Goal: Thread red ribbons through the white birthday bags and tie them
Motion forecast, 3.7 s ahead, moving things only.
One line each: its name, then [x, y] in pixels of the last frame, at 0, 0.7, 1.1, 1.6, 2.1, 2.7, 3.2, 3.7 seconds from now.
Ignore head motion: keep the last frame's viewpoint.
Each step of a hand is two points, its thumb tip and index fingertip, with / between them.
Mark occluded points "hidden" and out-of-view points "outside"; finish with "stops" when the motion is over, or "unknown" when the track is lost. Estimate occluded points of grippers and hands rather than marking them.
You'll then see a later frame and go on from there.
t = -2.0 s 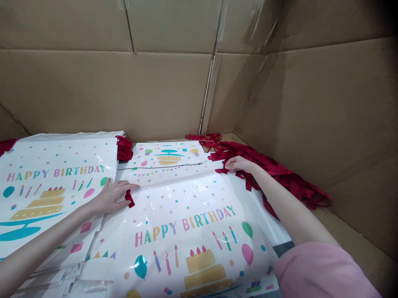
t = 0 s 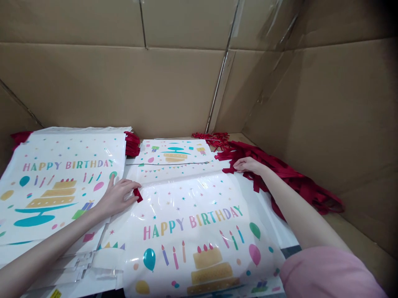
white birthday bag with red ribbon: [194, 223] [193, 224] [193, 223] [191, 223] [189, 225] [183, 235] [84, 187] [34, 201]
left hand: [136, 196]/[139, 188] [146, 183]/[145, 185] [153, 171]/[155, 165] [152, 166]/[151, 166] [142, 165]/[142, 170] [114, 144]/[104, 144] unknown
right hand: [232, 169]/[234, 167] [203, 168]/[202, 168] [194, 164]/[192, 159] [196, 160]/[194, 158] [207, 162]/[205, 164] [232, 139]/[243, 137] outside/[214, 10] [58, 187]/[56, 172]

